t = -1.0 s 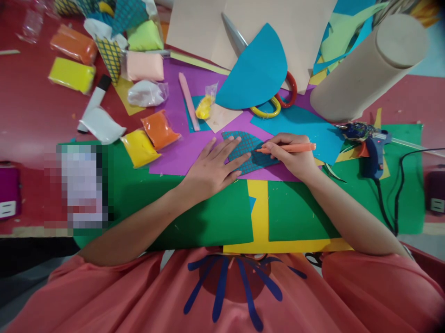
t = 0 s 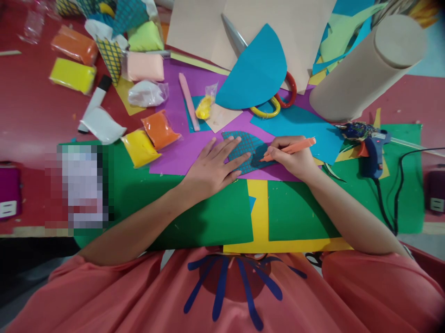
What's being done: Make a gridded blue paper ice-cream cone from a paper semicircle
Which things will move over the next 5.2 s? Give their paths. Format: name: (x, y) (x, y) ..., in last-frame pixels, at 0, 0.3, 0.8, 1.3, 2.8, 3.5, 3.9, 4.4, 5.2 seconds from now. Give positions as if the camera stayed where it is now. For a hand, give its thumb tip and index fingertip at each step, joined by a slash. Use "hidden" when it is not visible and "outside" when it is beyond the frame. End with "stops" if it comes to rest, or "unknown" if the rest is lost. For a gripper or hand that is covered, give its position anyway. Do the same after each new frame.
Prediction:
orange marker pen: (290, 149) (289, 150) (290, 151) (297, 142) (289, 146) (290, 144) (286, 146) (288, 147) (292, 146)
left hand: (238, 171)/(250, 155) (238, 171)/(250, 155) (239, 171)/(250, 155) (240, 173)/(251, 157) (242, 179)/(253, 166) (240, 173)/(251, 158) (240, 173)/(250, 158) (240, 173)/(251, 158) (238, 169)/(248, 152)
right hand: (266, 148)/(268, 160) (266, 151)/(270, 161) (267, 154)/(270, 165) (272, 134)/(271, 146) (265, 142)/(265, 151) (269, 137)/(265, 147) (263, 140)/(260, 147) (264, 143)/(264, 153) (267, 139)/(267, 150)

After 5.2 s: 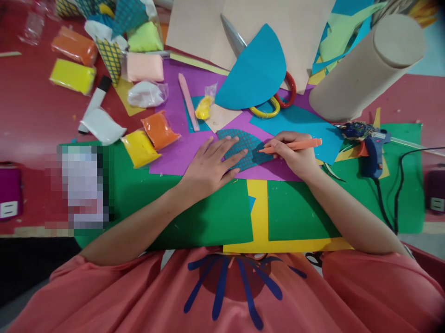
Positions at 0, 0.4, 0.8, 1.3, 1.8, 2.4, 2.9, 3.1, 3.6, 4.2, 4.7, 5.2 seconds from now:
gridded blue paper semicircle: (245, 150) (245, 150) (245, 150) (245, 150) (245, 150) (250, 159) (250, 159) (250, 159) (250, 159) (249, 155) (249, 156) (246, 152)
left hand: (238, 169)/(247, 152) (238, 168)/(247, 152) (238, 168)/(247, 152) (239, 169)/(247, 152) (239, 168)/(247, 152) (240, 177)/(252, 164) (241, 177)/(252, 164) (240, 177)/(253, 164) (240, 177)/(252, 164) (239, 173)/(251, 159) (240, 173)/(250, 159) (238, 168)/(246, 153)
right hand: (266, 139)/(266, 151) (262, 143)/(261, 152) (264, 145)/(264, 155) (268, 149)/(267, 159) (268, 151)/(269, 162) (269, 135)/(267, 146) (267, 138)/(265, 148) (267, 139)/(266, 149) (271, 142)/(270, 152) (266, 137)/(264, 148) (270, 144)/(269, 154) (269, 137)/(267, 148)

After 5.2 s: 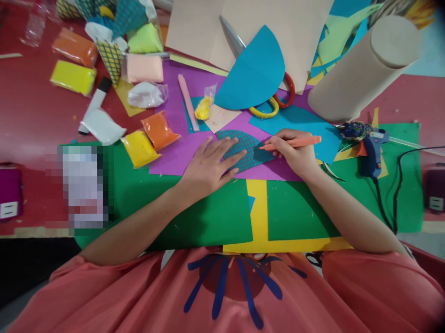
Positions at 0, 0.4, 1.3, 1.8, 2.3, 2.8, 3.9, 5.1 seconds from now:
gridded blue paper semicircle: (245, 152) (245, 152) (245, 152) (250, 160) (250, 160) (250, 160) (248, 155) (246, 152)
left hand: (237, 168)/(246, 153) (237, 168)/(246, 153) (237, 168)/(246, 153) (238, 176)/(251, 165) (240, 177)/(252, 165) (240, 176)/(252, 165) (239, 172)/(249, 159) (238, 169)/(247, 153)
right hand: (268, 137)/(266, 148) (266, 141)/(266, 152) (271, 149)/(271, 159) (268, 134)/(266, 144) (266, 140)/(268, 152) (271, 141)/(271, 152) (268, 147)/(270, 157) (268, 145)/(270, 156)

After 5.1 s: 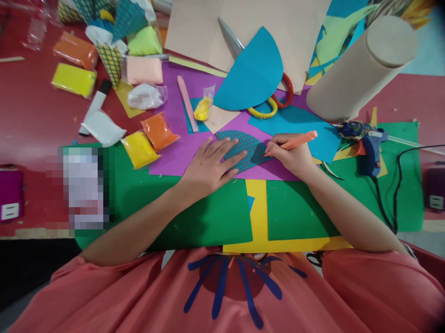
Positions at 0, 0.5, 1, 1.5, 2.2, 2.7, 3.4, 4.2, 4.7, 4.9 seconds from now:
right hand: (267, 145)/(269, 156) (271, 146)/(272, 155) (266, 133)/(264, 143) (263, 135)/(262, 145) (266, 138)/(269, 151) (269, 143)/(273, 153) (273, 142)/(273, 153) (271, 137)/(274, 151) (273, 144)/(274, 153) (273, 147)/(275, 155)

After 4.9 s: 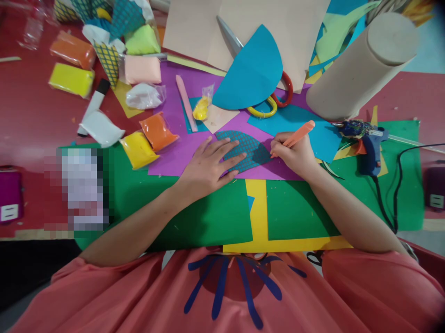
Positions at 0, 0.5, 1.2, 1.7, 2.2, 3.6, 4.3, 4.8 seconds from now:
orange marker pen: (294, 139) (305, 135) (300, 137) (296, 139) (307, 132) (300, 135) (287, 135) (280, 140)
clear marker cap: hidden hidden hidden hidden hidden (232, 117) (235, 136) (238, 143)
left hand: (237, 170)/(246, 157) (237, 170)/(245, 156) (237, 170)/(246, 156) (237, 170)/(246, 157) (237, 170)/(246, 156) (235, 116)/(236, 114) (243, 140)/(242, 133) (245, 146)/(246, 138)
right hand: (272, 146)/(275, 155) (279, 139)/(277, 152) (277, 140)/(276, 152) (275, 144)/(278, 154) (279, 136)/(279, 150) (296, 119)/(277, 127) (303, 115)/(276, 130) (284, 136)/(277, 136)

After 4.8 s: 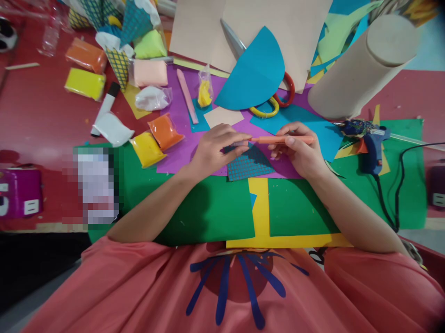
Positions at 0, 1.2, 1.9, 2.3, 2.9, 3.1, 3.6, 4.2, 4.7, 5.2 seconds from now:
orange marker pen: (282, 140) (271, 152) (237, 106) stops
gridded blue paper semicircle: (248, 164) (248, 164) (247, 160) (256, 158) (255, 137) (256, 146) (253, 144) (249, 136) stops
clear marker cap: (241, 142) (239, 151) (219, 126) (220, 125) (220, 125) (220, 125) hidden hidden hidden hidden
left hand: (248, 145)/(249, 138) (252, 159)/(252, 142) (228, 120)/(229, 101) (254, 169)/(252, 159) (255, 151)/(252, 125) (254, 150)/(254, 122) (247, 137)/(247, 120) (238, 129)/(241, 118) (237, 125)/(245, 114) (241, 132)/(247, 115)
right hand: (285, 136)/(279, 135) (274, 154)/(264, 147) (255, 183)/(244, 155) (267, 160)/(258, 158) (266, 161)/(253, 146) (263, 164)/(254, 159) (262, 164)/(258, 157) (262, 162)/(253, 146) (263, 163)/(255, 157) (269, 157)/(264, 158)

